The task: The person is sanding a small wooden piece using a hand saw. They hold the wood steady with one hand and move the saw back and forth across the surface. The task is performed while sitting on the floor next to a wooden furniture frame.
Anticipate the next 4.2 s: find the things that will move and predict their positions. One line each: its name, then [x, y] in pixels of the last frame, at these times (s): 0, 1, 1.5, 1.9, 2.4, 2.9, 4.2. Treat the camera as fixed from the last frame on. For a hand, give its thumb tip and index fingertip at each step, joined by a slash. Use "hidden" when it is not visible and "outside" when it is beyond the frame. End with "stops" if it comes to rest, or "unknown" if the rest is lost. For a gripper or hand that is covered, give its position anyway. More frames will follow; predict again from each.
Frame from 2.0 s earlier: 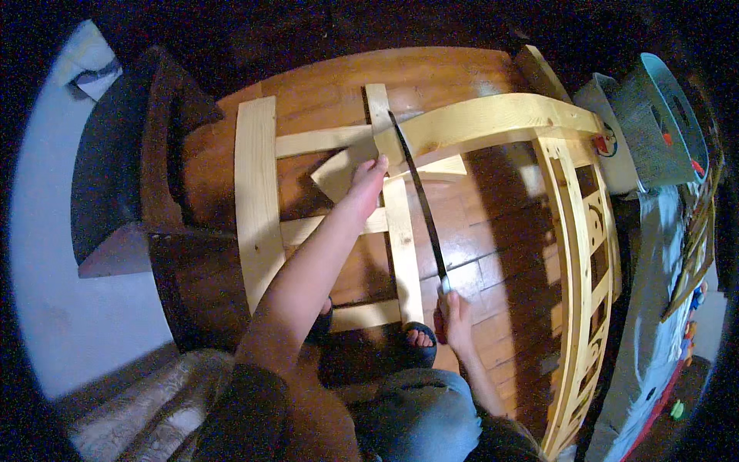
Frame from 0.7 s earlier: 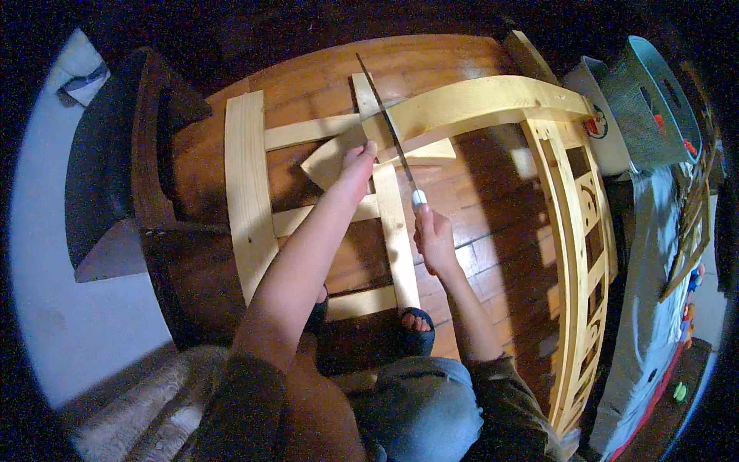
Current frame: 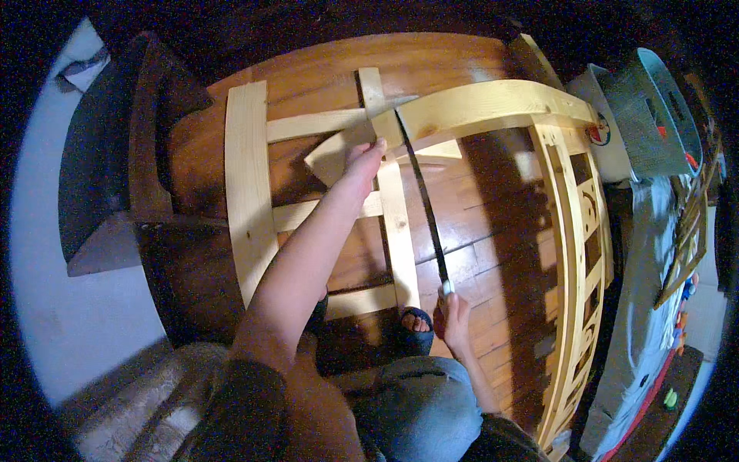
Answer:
hand saw with red and white handle: [431, 222] [414, 219] [408, 195] [400, 160] [401, 150] [401, 153] [420, 220]
left hand: [380, 135]/[384, 146] [357, 133]/[357, 141] [367, 145]/[358, 148] [353, 130]/[357, 143] [371, 135]/[370, 143] stops
right hand: [453, 291]/[438, 302] [438, 278]/[432, 281] [431, 247]/[416, 259] [421, 213]/[412, 234] [423, 210]/[416, 232] [422, 214]/[415, 233] [440, 283]/[428, 294]

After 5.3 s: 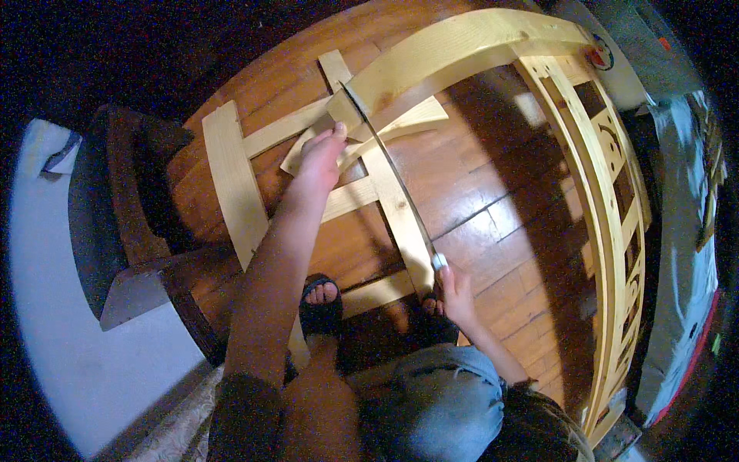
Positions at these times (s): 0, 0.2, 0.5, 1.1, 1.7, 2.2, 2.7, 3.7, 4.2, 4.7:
hand saw with red and white handle: [409, 199] [393, 168] [396, 182] [397, 192] [404, 217] [392, 175] [384, 148] [377, 122] [380, 117] [383, 124]
left hand: [339, 122]/[345, 125] [341, 122]/[346, 126] [338, 126]/[342, 127] [333, 127]/[331, 130] [330, 125]/[331, 129] [332, 127]/[335, 130] [344, 125]/[348, 130] [353, 123]/[359, 130] [361, 119]/[356, 126] [354, 121]/[352, 130]
right hand: [440, 260]/[432, 274] [430, 225]/[426, 247] [426, 241]/[421, 249] [429, 241]/[425, 263] [436, 272]/[431, 274] [424, 229]/[415, 247] [424, 210]/[416, 232] [418, 183]/[416, 208] stops

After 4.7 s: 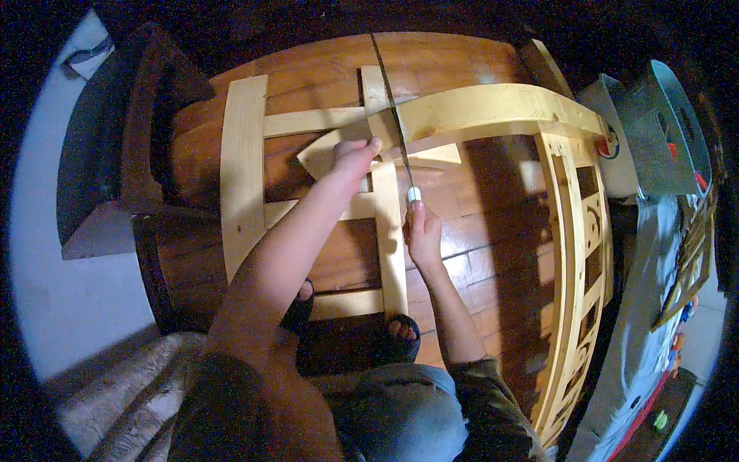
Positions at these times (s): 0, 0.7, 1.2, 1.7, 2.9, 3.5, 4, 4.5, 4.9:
hand saw with red and white handle: [404, 150] [412, 225] [417, 213] [403, 153] [410, 155] [391, 181] [394, 150] [398, 163] [399, 214]
left hand: [379, 138]/[371, 145] [377, 136]/[375, 143] [380, 139]/[377, 146] [369, 145]/[367, 151] [368, 239]/[373, 229] [364, 284]/[367, 270] [360, 283]/[362, 272] [358, 275]/[360, 258] [351, 275]/[354, 257]
right hand: [419, 214]/[412, 236] [429, 286]/[416, 292] [432, 280]/[421, 296] [427, 212]/[419, 236] [429, 217]/[420, 241] [403, 235]/[399, 243] [401, 207]/[397, 218] [407, 210]/[402, 224] [408, 265]/[401, 276]

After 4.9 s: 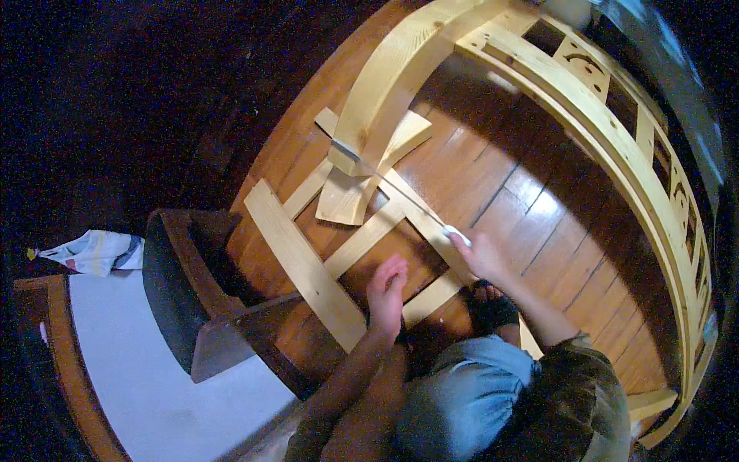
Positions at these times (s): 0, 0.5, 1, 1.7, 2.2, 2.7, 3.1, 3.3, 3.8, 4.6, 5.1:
hand saw with red and white handle: [412, 202] [425, 209] [416, 204] [401, 192] [425, 211] [422, 213] [376, 165] [426, 202] [423, 198] [367, 146] [378, 169]
left hand: [402, 274]/[398, 259] [403, 276]/[398, 263] [404, 279]/[398, 261] [413, 277]/[406, 262] [405, 281]/[396, 262] [403, 273]/[391, 253] [396, 278]/[381, 257] [406, 282]/[390, 263] [405, 280]/[388, 260] [406, 279]/[390, 257] [410, 281]/[395, 258]
right hand: [446, 237]/[454, 247] [469, 251]/[475, 265] [453, 240]/[457, 251] [444, 227]/[455, 244] [467, 251]/[471, 259] [466, 257]/[469, 263] [412, 195]/[423, 209] [476, 241]/[485, 260] [473, 233]/[483, 257] [434, 196]/[439, 227] [427, 199]/[438, 220]

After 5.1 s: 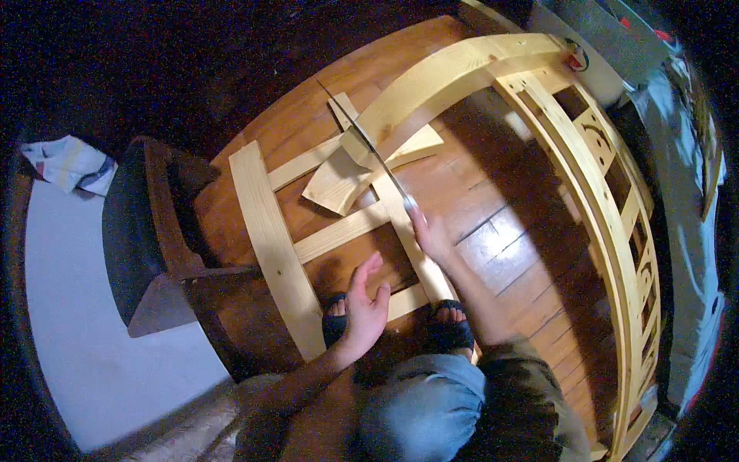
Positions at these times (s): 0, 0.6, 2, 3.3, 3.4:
hand saw with red and white handle: [385, 166] [379, 153] [416, 221] [410, 199] [400, 195]
left hand: [390, 284]/[382, 256] [383, 285]/[375, 257] [379, 290]/[369, 261] stops
right hand: [423, 209]/[425, 232] [406, 193]/[407, 205] [446, 268]/[444, 278] [434, 250]/[427, 260] [429, 240]/[427, 255]

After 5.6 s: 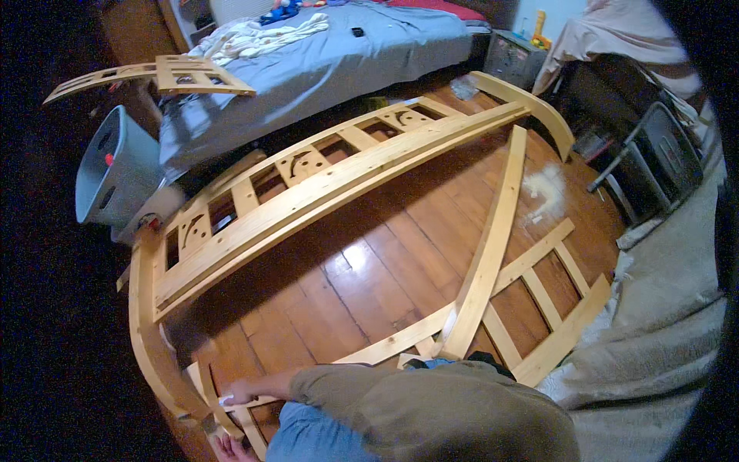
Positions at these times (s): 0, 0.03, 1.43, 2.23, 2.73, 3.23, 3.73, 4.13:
hand saw with red and white handle: [215, 387] [220, 384] [219, 403] [212, 393] [206, 392] [199, 399] [187, 401] [219, 389]
left hand: [234, 432]/[220, 426] [235, 429]/[221, 423] [233, 451]/[219, 450] [217, 461]/[206, 461] outside [231, 442]/[224, 444] [230, 443]/[220, 443] [234, 448]/[224, 450]
right hand: [227, 402]/[232, 396] [230, 401]/[233, 394] [253, 399]/[249, 393] [247, 385]/[245, 378] [243, 380]/[244, 375] [224, 389]/[235, 387] [213, 389]/[227, 388] [251, 377]/[266, 376]

